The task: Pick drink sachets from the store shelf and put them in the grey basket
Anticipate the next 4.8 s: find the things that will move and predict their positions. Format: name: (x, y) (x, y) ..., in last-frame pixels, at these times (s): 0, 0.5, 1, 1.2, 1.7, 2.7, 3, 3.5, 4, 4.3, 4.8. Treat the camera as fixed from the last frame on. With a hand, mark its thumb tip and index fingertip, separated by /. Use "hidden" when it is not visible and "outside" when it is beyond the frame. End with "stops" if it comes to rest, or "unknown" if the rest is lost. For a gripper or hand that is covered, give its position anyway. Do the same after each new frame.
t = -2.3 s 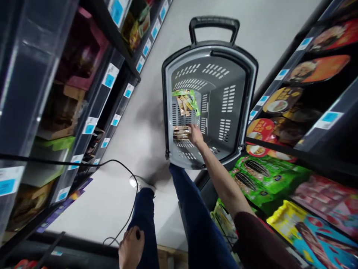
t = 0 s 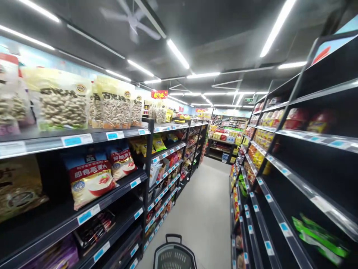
bunch of beige drink sachets: hidden hidden (207, 255) (204, 261) (203, 254) outside outside outside outside stops

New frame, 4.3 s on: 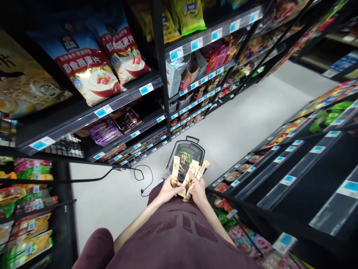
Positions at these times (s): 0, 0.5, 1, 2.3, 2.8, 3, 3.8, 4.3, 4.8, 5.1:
left hand: (185, 186)/(180, 181) (174, 171)/(176, 172) (168, 169)/(175, 168) (185, 186)/(178, 180) (181, 183)/(181, 176) (182, 182)/(182, 180) (181, 182)/(177, 184) (181, 183)/(180, 181) unknown
right hand: (189, 173)/(192, 173) (192, 173)/(193, 173) (191, 172)/(191, 173) (184, 174)/(187, 176) (190, 170)/(189, 172) (192, 171)/(188, 171) (186, 175)/(185, 173) (184, 173)/(187, 176) (185, 176)/(184, 175) (182, 176)/(185, 178)

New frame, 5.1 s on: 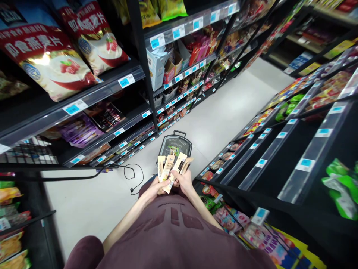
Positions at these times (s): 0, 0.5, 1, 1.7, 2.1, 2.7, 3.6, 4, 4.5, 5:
bunch of beige drink sachets: (173, 168) (173, 170) (170, 172) (168, 171) (171, 172) (168, 172) (170, 172) (168, 173) (164, 158) (160, 149)
left hand: (172, 182)/(173, 177) (168, 176)/(172, 175) (171, 184)/(171, 179) (170, 182)/(170, 175) (169, 183)/(169, 175) (167, 178)/(169, 180) (175, 184)/(172, 174) (171, 191)/(170, 187) (165, 176)/(166, 170) (154, 155)/(154, 149)
right hand: (171, 173)/(175, 173) (171, 174)/(175, 175) (176, 169)/(174, 169) (184, 165)/(175, 166) (189, 165)/(181, 164) (174, 171)/(178, 171) (167, 172)/(168, 168) (162, 183)/(160, 179) (157, 160)/(160, 160) (155, 147)/(155, 149)

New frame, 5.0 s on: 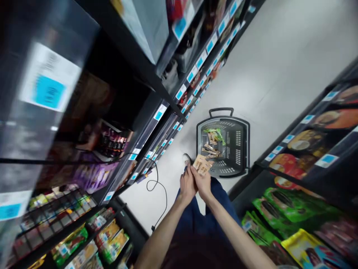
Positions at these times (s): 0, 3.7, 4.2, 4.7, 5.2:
bunch of beige drink sachets: (210, 150) (210, 150) (210, 150) (210, 150) (217, 146)
right hand: (192, 168)/(194, 166) (209, 159)/(208, 159) (212, 160)/(212, 158) unknown

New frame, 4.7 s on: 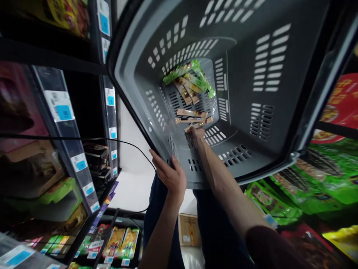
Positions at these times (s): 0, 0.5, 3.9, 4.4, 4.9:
left hand: (173, 157)/(150, 151) (181, 156)/(156, 152) unknown

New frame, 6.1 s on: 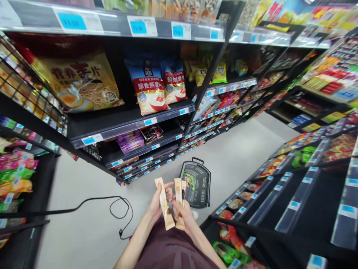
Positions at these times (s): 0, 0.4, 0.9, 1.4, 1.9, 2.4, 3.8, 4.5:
left hand: (161, 182)/(173, 183) (166, 184)/(174, 185) (174, 195)/(173, 192) (173, 192)/(173, 197) (172, 191)/(175, 191) (176, 197)/(178, 194) (176, 197)/(174, 195) (175, 205)/(171, 202)

